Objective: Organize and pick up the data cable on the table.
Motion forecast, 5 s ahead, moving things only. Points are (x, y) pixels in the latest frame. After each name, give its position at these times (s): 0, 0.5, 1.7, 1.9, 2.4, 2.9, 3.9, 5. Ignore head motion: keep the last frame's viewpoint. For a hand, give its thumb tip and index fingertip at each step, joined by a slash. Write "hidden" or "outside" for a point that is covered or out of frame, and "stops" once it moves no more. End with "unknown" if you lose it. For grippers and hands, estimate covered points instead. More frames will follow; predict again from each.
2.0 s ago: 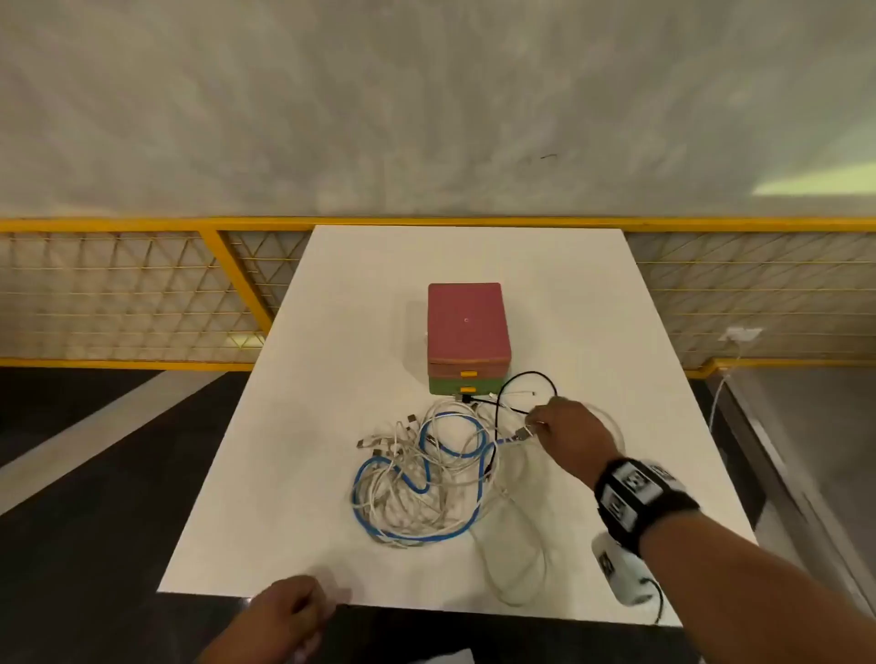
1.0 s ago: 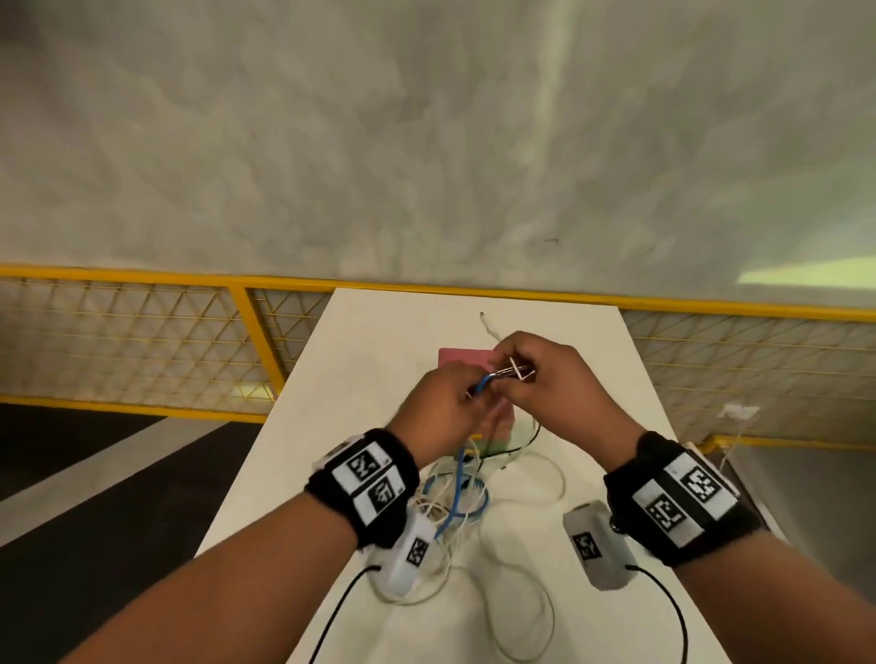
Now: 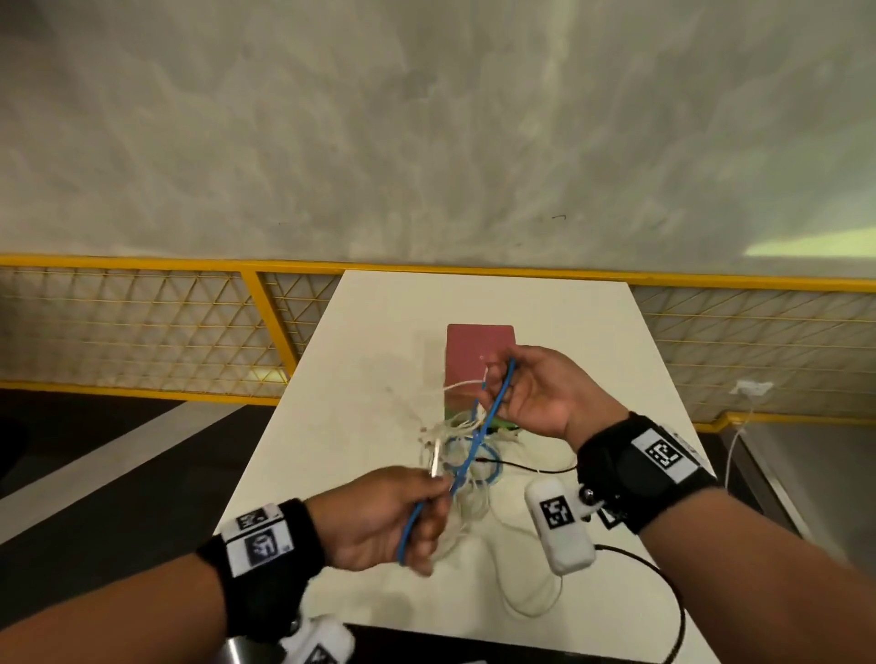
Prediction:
blue data cable: (465, 463) (473, 499) (449, 521) (442, 517) (466, 504) (432, 491) (395, 498) (444, 466)
white data cable: hidden hidden hidden hidden hidden (407, 526) (397, 483) (422, 400)
left hand: (458, 480)/(446, 514) (503, 377)/(500, 396) (478, 383)/(488, 379) (478, 437)/(467, 446) (423, 356)/(403, 384) (370, 283)/(420, 330) (369, 363)/(384, 351) (386, 261)/(428, 310)
right hand: (509, 351)/(498, 359) (501, 338)/(468, 352) (466, 360)/(450, 362) (476, 345)/(457, 362) (462, 412)/(452, 415) (482, 546)/(477, 540) (412, 455)/(401, 451) (433, 431)/(445, 428)

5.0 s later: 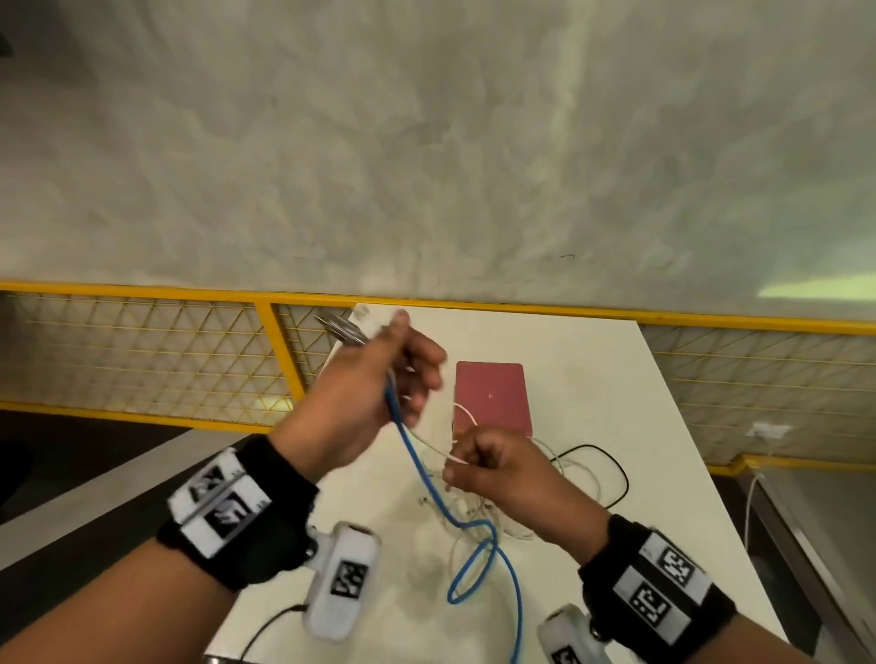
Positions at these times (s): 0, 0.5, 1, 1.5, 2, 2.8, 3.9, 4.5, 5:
blue data cable: (454, 520) (338, 584) (429, 623) (411, 579) (382, 616) (422, 530) (486, 504) (461, 546) (388, 624)
black data cable: (608, 465) (608, 465) (608, 465) (608, 465) (608, 465) (591, 530) (514, 431) (498, 447) (475, 522)
white data cable: (433, 446) (440, 430) (549, 474) (504, 490) (549, 519) (428, 516) hidden hidden hidden
left hand: (402, 310)/(441, 359) (397, 325)/(426, 364) (510, 599)/(486, 604) (519, 436)/(502, 439) (479, 633)/(484, 615) (462, 397)/(468, 450) (511, 374)/(545, 391) (481, 371)/(514, 396) (399, 515)/(384, 557)
right hand: (443, 477)/(455, 476) (530, 412)/(531, 423) (571, 387)/(584, 377) (502, 440)/(483, 430) (578, 424)/(579, 402) (600, 467)/(602, 458) (514, 450)/(528, 455) (503, 462)/(476, 504) (586, 402)/(576, 399)

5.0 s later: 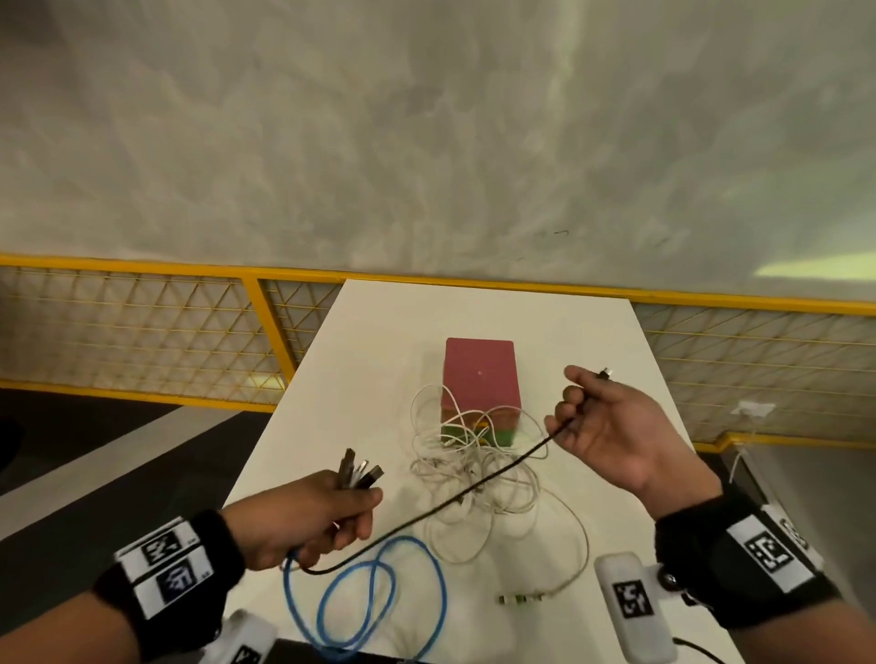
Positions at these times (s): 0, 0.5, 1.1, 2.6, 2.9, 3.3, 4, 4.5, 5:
blue data cable: (370, 596) (381, 558) (393, 522) (389, 539) (352, 540) (398, 555) (414, 552) (412, 564) (397, 603)
black data cable: (458, 496) (406, 528) (391, 477) (406, 518) (338, 532) (413, 545) (409, 539) (405, 556) (413, 594)
white data cable: hidden (400, 541) (413, 526) hidden hidden hidden hidden hidden hidden
white data cable: hidden hidden (466, 474) (472, 424) (450, 452) (484, 441) (474, 464) (488, 459) (515, 467)
left hand: (382, 489)/(367, 530) (402, 384)/(424, 422) (420, 391)/(442, 422) (392, 356)/(409, 386) (402, 325)/(405, 349) (479, 459)/(480, 446) (486, 409)/(470, 409) (481, 434)/(478, 430) (493, 554)/(476, 546)
right hand: (574, 377)/(564, 374) (499, 637)/(462, 606) (488, 472)/(483, 472) (523, 390)/(531, 389) (497, 396)/(492, 399) (490, 383)/(468, 395) (484, 409)/(472, 406) (485, 390)/(467, 400) (530, 379)/(518, 378)

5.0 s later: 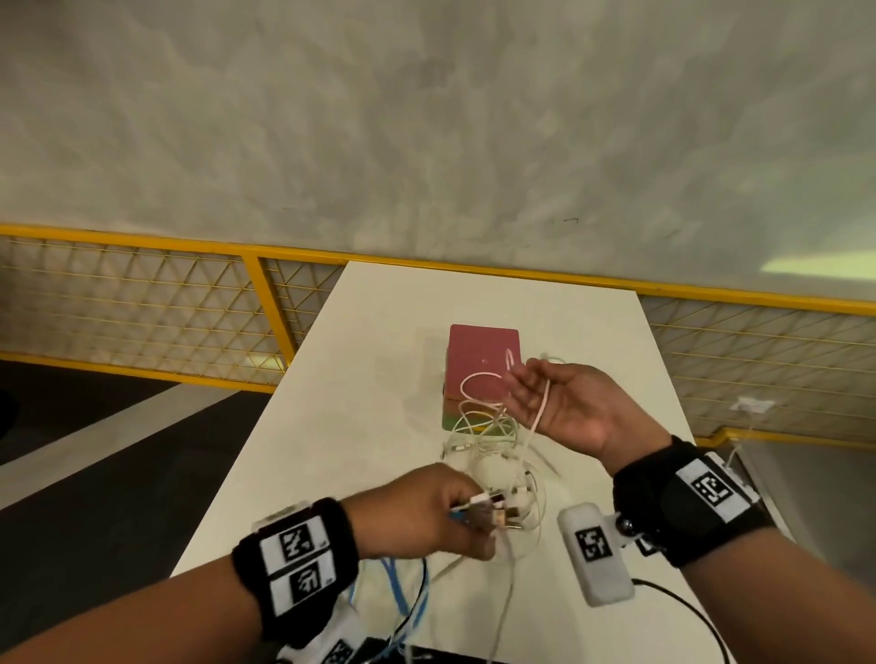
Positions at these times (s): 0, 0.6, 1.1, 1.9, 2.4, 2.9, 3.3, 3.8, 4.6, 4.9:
blue data cable: (398, 591) (426, 570) (400, 583) (366, 510) (369, 515) (379, 519) (381, 510) (439, 475) (428, 517) (403, 551)
black data cable: (420, 589) (417, 578) (415, 570) (390, 519) (393, 520) (396, 521) (398, 516) (432, 480) (445, 530) (372, 584)
white data cable: (521, 459) (476, 523) (472, 461) (396, 511) (403, 514) (431, 520) hidden hidden hidden hidden
white data cable: hidden hidden hidden (480, 405) (480, 405) (480, 405) (488, 411) (480, 356) (485, 430) (508, 462)
left hand: (496, 545)/(480, 537) (519, 471)/(516, 465) (475, 535)/(465, 526) (379, 402)/(402, 419) (385, 411)/(405, 428) (389, 411)/(408, 430) (396, 407)/(417, 424) (461, 356)/(492, 369) (464, 387)/(472, 426) (405, 521)/(378, 551)
right hand: (539, 370)/(527, 368) (509, 405)/(491, 416) (499, 441)/(493, 451) (450, 459)/(466, 465) (463, 492)/(462, 486) (474, 441)/(477, 444) (472, 441)/(471, 448) (474, 374)/(469, 391) (490, 385)/(476, 402) (543, 390)/(534, 391)

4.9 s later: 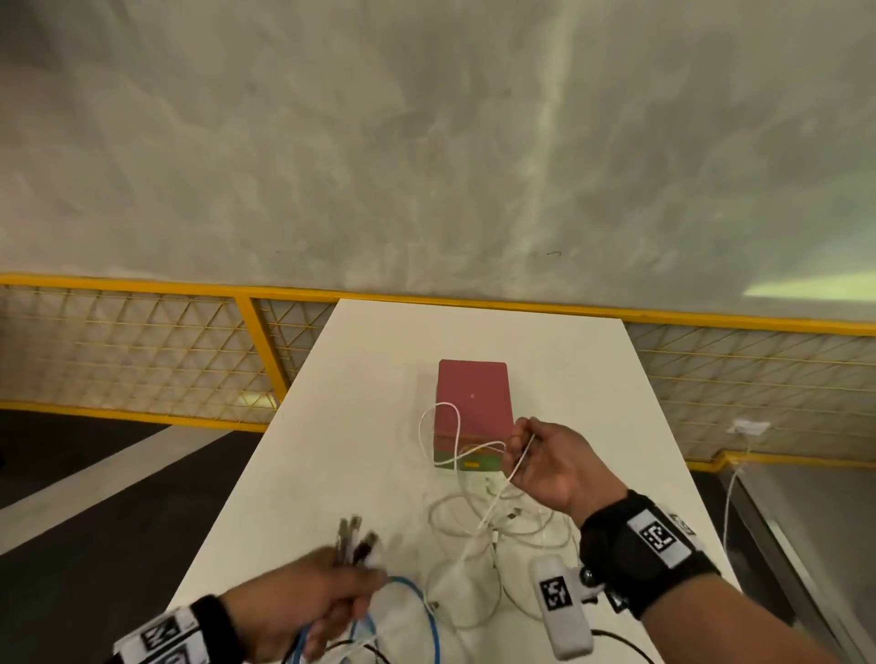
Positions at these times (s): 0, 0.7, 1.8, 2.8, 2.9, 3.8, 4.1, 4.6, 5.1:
blue data cable: (390, 602) (373, 647) (372, 616) (411, 623) (399, 638) (381, 593) (369, 581) (396, 562) (409, 542)
black data cable: (359, 641) (398, 644) (388, 628) (430, 638) (423, 646) (393, 596) (380, 584) (410, 562) (430, 541)
white data cable: (493, 504) (477, 515) (446, 536) (450, 536) (481, 565) (412, 588) (397, 573) hidden hidden
white data cable: hidden hidden hidden hidden hidden (515, 528) (503, 522) (508, 475) (521, 488)
left hand: (392, 570)/(364, 604) (440, 592)/(420, 586) (426, 486)/(410, 486) (477, 514)/(473, 507) (476, 567)/(471, 554) (413, 462)/(416, 495) (400, 452)/(407, 482) (446, 409)/(458, 427) (477, 387)/(499, 419)
right hand: (530, 426)/(520, 427) (515, 428)/(508, 429) (489, 448)/(478, 450) (465, 473)/(443, 478) (477, 474)/(468, 479) (516, 487)/(505, 486) (514, 489)/(506, 481) (518, 361)/(517, 386) (477, 387)/(501, 397)

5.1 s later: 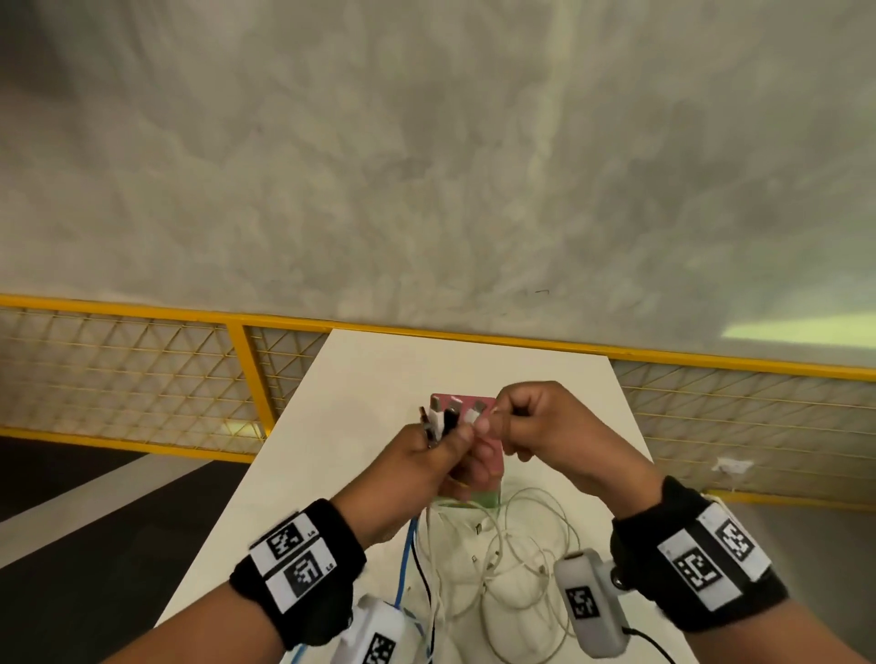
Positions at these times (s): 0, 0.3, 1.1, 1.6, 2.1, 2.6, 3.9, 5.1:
blue data cable: (402, 582) (418, 581) (344, 658) (387, 645) outside (379, 649) (390, 642) (422, 604)
black data cable: (423, 582) (428, 602) outside (356, 653) outside outside (413, 655) (436, 605)
white data cable: (513, 527) (509, 527) (431, 529) (432, 546) (488, 542) (519, 592) outside (452, 606)
white data cable: hidden hidden (532, 585) (532, 585) (532, 585) (532, 585) (536, 554) (526, 539)
left hand: (471, 425)/(493, 457) (480, 440)/(494, 463) (336, 533)/(327, 566) (448, 499)/(447, 496) (422, 657)/(406, 661) (451, 509)/(445, 511) (428, 479)/(449, 483) (474, 430)/(494, 424)
right hand: (472, 426)/(495, 436) (494, 424)/(500, 449) (497, 463)/(490, 467) (436, 476)/(409, 481) (526, 429)/(517, 438) (541, 446)/(535, 462) (482, 561)/(470, 565) (482, 422)/(473, 414)

